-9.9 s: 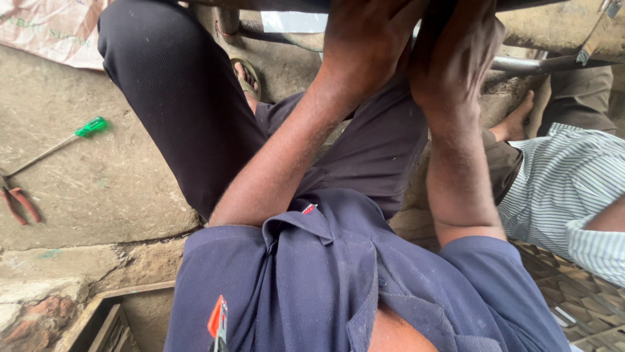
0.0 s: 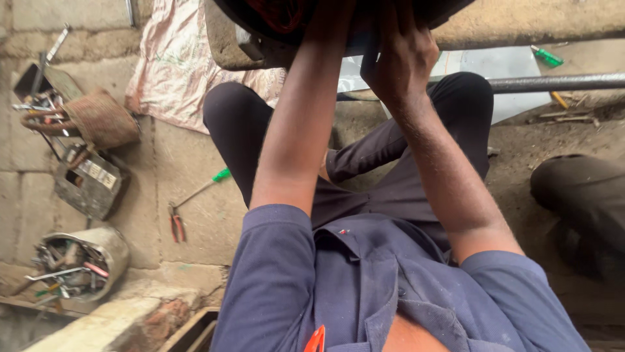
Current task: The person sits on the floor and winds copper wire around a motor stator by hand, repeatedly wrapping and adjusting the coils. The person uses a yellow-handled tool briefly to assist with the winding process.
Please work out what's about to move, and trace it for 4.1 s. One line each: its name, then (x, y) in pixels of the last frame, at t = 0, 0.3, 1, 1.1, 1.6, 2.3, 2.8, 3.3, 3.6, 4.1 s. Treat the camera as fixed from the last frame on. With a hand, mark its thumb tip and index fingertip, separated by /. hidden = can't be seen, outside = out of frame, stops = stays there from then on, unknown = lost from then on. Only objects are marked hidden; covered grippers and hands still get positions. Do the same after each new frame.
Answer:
copper wire coil: (281, 14) (286, 14) (286, 11) (284, 16) (369, 21) (370, 27) (376, 28) (367, 27) hidden hidden
right hand: (380, 30)/(383, 0) (368, 27)/outside (379, 29)/outside (381, 31)/outside (366, 35)/(383, 3) (372, 36)/(390, 2) (360, 46)/(391, 4) (359, 43)/(374, 5) (367, 42)/(381, 2) (359, 40)/outside

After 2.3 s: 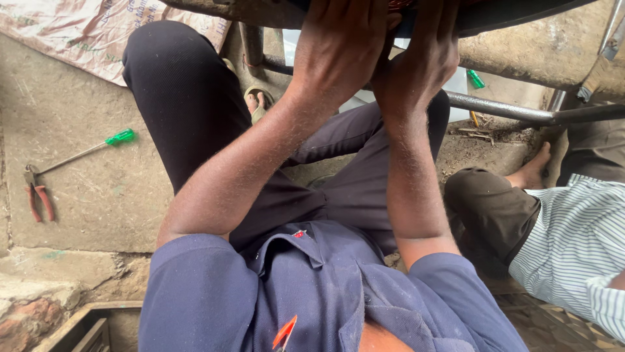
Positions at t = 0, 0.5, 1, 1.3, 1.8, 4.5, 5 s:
right hand: (397, 17)/outside (382, 24)/outside (383, 20)/outside (388, 22)/outside (384, 17)/outside unknown

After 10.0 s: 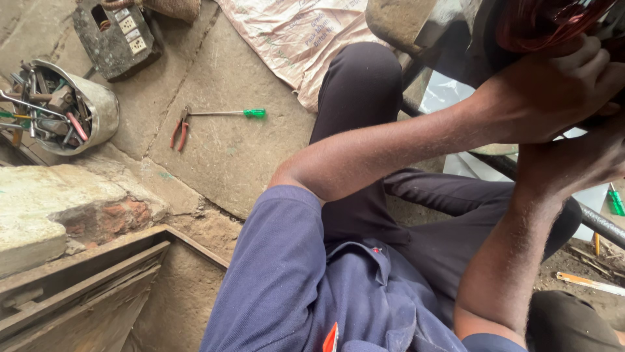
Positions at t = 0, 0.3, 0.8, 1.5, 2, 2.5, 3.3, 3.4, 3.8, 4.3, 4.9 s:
copper wire coil: (549, 24) (549, 28) (546, 34) (545, 38) (547, 41) (545, 42) (530, 43) (530, 46) (531, 49) (532, 53) (558, 49)
left hand: (618, 102)/(604, 74) (604, 91)/(604, 72) (603, 93)/(604, 71) (603, 91)/(600, 75) (601, 93)/(596, 80) (593, 95)/(590, 82) (600, 97)/(603, 71) (600, 98)/(602, 74) (589, 110)/(598, 91) (578, 108)/(605, 86) (595, 124)/(591, 107)
right hand: (555, 113)/(592, 107) (544, 114)/(578, 103) (544, 118)/(580, 111) (546, 119)/(579, 108) (546, 120)/(582, 108) (544, 120)/(582, 108) (544, 120)/(581, 111) (544, 121)/(583, 114) (572, 109)/outside (580, 119)/outside (572, 126)/outside

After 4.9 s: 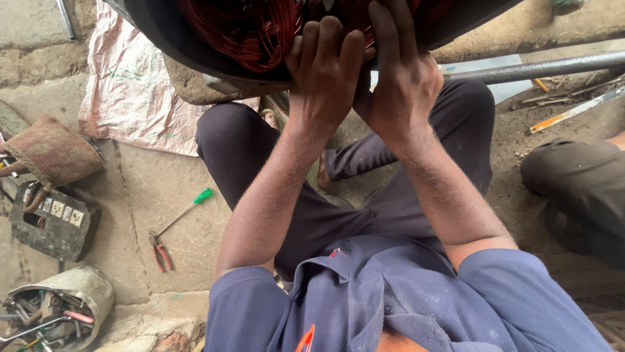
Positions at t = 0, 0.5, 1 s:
left hand: (372, 46)/(355, 39) (347, 49)/(349, 29) (344, 47)/(340, 36)
right hand: (363, 58)/(383, 13) (390, 34)/(383, 7) (393, 41)/(381, 7)

